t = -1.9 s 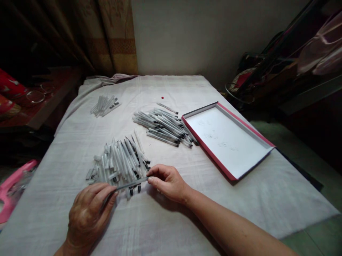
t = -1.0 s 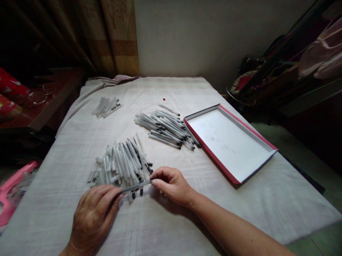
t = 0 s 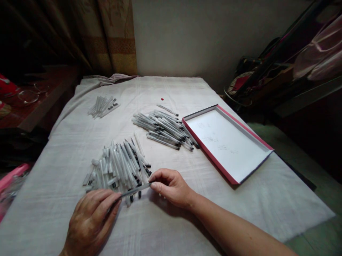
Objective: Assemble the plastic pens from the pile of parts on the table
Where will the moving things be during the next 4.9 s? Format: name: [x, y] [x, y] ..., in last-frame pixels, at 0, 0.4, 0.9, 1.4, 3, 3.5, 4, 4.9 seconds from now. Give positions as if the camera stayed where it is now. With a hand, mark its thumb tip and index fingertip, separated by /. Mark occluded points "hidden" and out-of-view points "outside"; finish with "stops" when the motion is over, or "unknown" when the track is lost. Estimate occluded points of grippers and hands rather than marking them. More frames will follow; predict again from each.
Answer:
right hand: [150, 187]/[149, 185] [150, 187]/[148, 185] [151, 187]/[148, 186] [150, 188]/[148, 186] [150, 187]/[151, 185] [155, 179]/[152, 179] [152, 185]/[149, 187] [153, 187]/[147, 185]

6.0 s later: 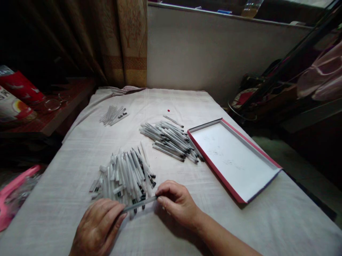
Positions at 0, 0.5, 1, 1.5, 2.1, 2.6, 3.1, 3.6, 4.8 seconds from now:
translucent plastic pen: [137, 205] [137, 205] [133, 202] [134, 200] [138, 200] [138, 200] [134, 198] [131, 191] [142, 202]
small black pen end plug: [157, 197] [157, 197] [161, 182] stops
thin pen ink refill: hidden hidden hidden hidden hidden hidden [162, 181] [166, 174] hidden
left hand: [119, 216]/[123, 208] [120, 213]/[124, 207] [120, 209]/[122, 203] [122, 208]/[123, 202] [121, 209]/[124, 203] [122, 209]/[123, 204] [119, 207]/[120, 204] [114, 203]/[116, 201] [125, 216]/[126, 209]
right hand: [158, 198]/[155, 199] [158, 199]/[155, 198] [164, 184]/[160, 183] [163, 186]/[158, 184] [156, 194]/[151, 191] [157, 191]/[154, 193] [176, 172]/[178, 173] [183, 168]/[183, 168] [160, 194]/[160, 196]

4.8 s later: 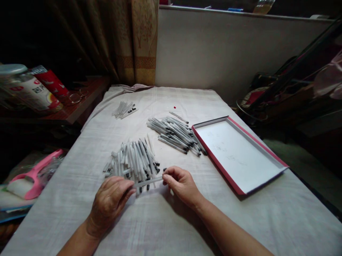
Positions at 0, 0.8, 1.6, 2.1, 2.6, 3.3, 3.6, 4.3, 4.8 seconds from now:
translucent plastic pen: [147, 183] [163, 155] stops
translucent plastic pen: hidden hidden hidden [160, 165] [153, 178] stops
left hand: [132, 190]/[133, 185] [111, 155]/[114, 151] [108, 155]/[112, 152] [128, 173]/[130, 163] [138, 187]/[138, 182] [139, 189]/[137, 185] [139, 187]/[137, 186] [139, 188]/[135, 189] [135, 188]/[134, 194]
right hand: [163, 176]/[163, 179] [174, 161]/[174, 161] [187, 148]/[186, 147] [182, 162]/[179, 170] [173, 168]/[173, 181] [171, 169]/[171, 175] [170, 173]/[169, 170] [170, 172]/[167, 168] [170, 173]/[168, 167]

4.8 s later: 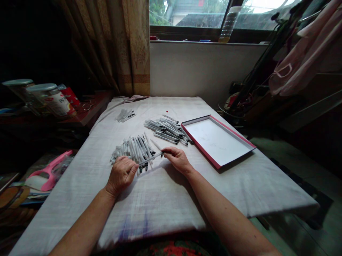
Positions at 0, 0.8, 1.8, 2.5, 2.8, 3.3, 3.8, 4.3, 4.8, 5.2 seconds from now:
translucent plastic pen: [149, 159] [148, 159] [140, 158] [141, 159] [136, 156] [139, 158] [139, 158] [128, 149] [130, 148] [138, 149]
thin pen ink refill: hidden hidden hidden hidden hidden hidden [154, 154] [160, 145] hidden hidden
left hand: [137, 165]/[136, 172] [136, 163]/[129, 178] [128, 159]/[123, 174] [129, 160]/[123, 174] [124, 157]/[118, 173] [126, 160]/[120, 175] [126, 159]/[120, 173] [117, 153]/[118, 162] [120, 155]/[120, 163] [129, 160]/[129, 162]
right hand: [163, 155]/[161, 151] [162, 152]/[160, 151] [158, 155]/[155, 154] [157, 156]/[158, 154] [160, 155]/[159, 154] [157, 153]/[155, 156] [157, 153]/[158, 154] [169, 147]/[167, 146] [156, 152]/[156, 147] [155, 149]/[154, 149]

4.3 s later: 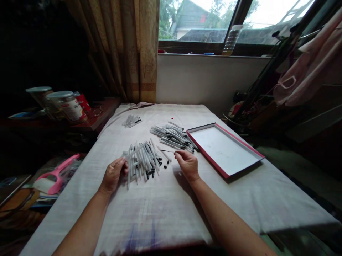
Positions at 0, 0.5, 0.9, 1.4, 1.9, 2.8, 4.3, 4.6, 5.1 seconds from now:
translucent plastic pen: [136, 154] [138, 153] [145, 155] [148, 161] [142, 164] hidden hidden hidden hidden
left hand: [126, 158]/[126, 167] [129, 160]/[128, 168] [137, 165]/[136, 168] [142, 169]/[139, 171] [130, 161]/[124, 177] [121, 159]/[122, 156] [144, 166]/[144, 162] [144, 167]/[143, 165] [141, 166]/[142, 166]
right hand: [176, 153]/[174, 153] [163, 158]/[163, 153] [162, 155]/[160, 155] [155, 149]/[159, 163] [156, 160]/[155, 163] [162, 158]/[161, 157] [170, 158]/[173, 159] [170, 160]/[172, 159] [169, 156]/[169, 163]

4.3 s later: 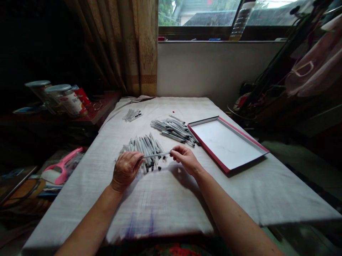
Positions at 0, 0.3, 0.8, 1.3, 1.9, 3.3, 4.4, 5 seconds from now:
translucent plastic pen: [156, 155] [153, 157] [150, 158] [149, 159] [146, 155] [140, 159] [158, 148] [163, 149]
left hand: [143, 159]/[143, 155] [142, 160]/[142, 158] [140, 160]/[141, 159] [141, 160]/[141, 159] [134, 155]/[136, 157] [140, 159]/[142, 155] [121, 149]/[122, 148] [123, 150]/[122, 144]
right hand: [169, 151]/[172, 153] [169, 153]/[171, 152] [168, 150]/[169, 157] [167, 152]/[167, 157] [167, 158]/[164, 157] [159, 156]/[160, 164] [168, 150]/[168, 151] [180, 141]/[181, 142]

